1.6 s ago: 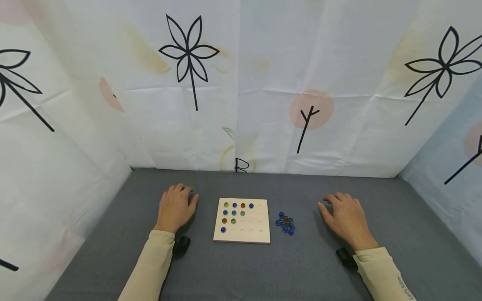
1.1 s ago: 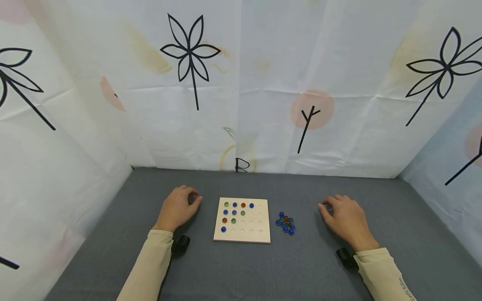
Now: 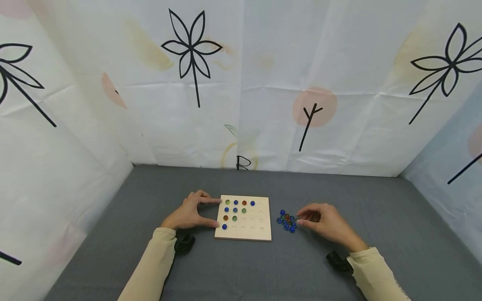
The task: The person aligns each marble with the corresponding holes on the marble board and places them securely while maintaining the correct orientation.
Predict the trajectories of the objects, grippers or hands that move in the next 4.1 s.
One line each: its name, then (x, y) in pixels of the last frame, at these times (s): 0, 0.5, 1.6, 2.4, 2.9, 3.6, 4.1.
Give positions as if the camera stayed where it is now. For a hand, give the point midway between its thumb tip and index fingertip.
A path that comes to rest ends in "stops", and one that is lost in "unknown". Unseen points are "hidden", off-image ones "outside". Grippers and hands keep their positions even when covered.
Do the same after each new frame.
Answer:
blue glass marble: (294, 224) (294, 224) (293, 223) (292, 216) (277, 210) (256, 209) (250, 207)
right hand: (297, 221) (294, 226) (292, 228) (291, 220) (276, 215) (255, 213) (249, 211)

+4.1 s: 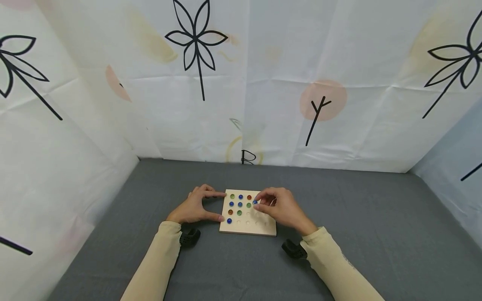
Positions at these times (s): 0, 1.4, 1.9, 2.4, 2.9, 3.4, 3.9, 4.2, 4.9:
blue glass marble: (255, 202) (267, 192) (266, 195) stops
right hand: (254, 206) (266, 195) stops

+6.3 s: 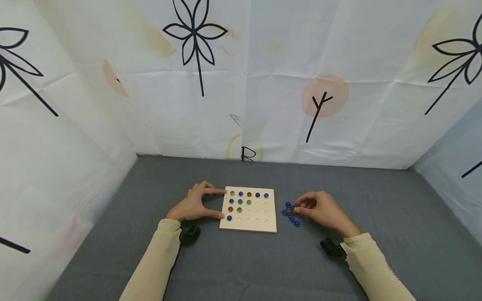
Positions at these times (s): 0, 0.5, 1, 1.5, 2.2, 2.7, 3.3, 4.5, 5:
light blue glass marble: hidden (297, 206) (298, 208) (298, 208) (298, 208) (298, 205) (293, 200) (262, 200) (258, 201)
right hand: (296, 210) (297, 210) (298, 212) (298, 212) (298, 212) (298, 208) (293, 203) (263, 204) (257, 204)

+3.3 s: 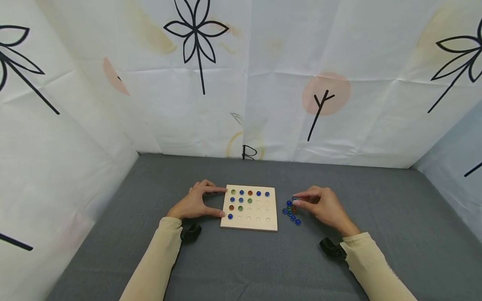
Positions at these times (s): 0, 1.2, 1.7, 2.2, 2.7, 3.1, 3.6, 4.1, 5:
light blue glass marble: (294, 199) (263, 199) (259, 200) stops
right hand: (294, 202) (264, 202) (258, 202) (258, 201) (258, 201) (261, 202) (271, 203) (287, 202) (299, 217)

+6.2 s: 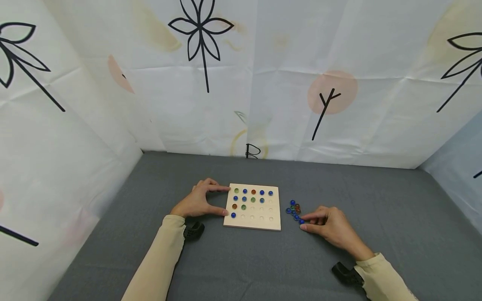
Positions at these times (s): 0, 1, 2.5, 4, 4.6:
blue glass marble: (302, 222) (300, 214) (252, 205) stops
right hand: (301, 224) (299, 216) (250, 208) stops

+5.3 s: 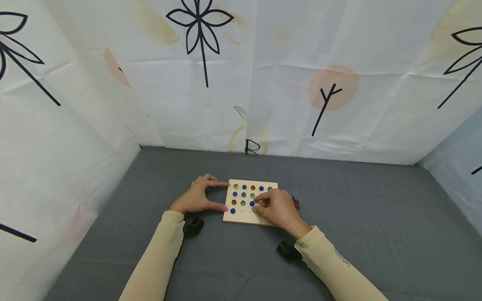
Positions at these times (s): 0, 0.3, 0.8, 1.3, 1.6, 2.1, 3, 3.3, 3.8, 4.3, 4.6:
blue glass marble: hidden hidden hidden hidden hidden (295, 212) (295, 213) (295, 213) (295, 211) (288, 212) (280, 212)
right hand: (252, 206) (254, 206) (266, 212) (281, 211) (289, 211) (294, 212) (294, 217) (294, 217) (294, 215) (286, 215) (278, 216)

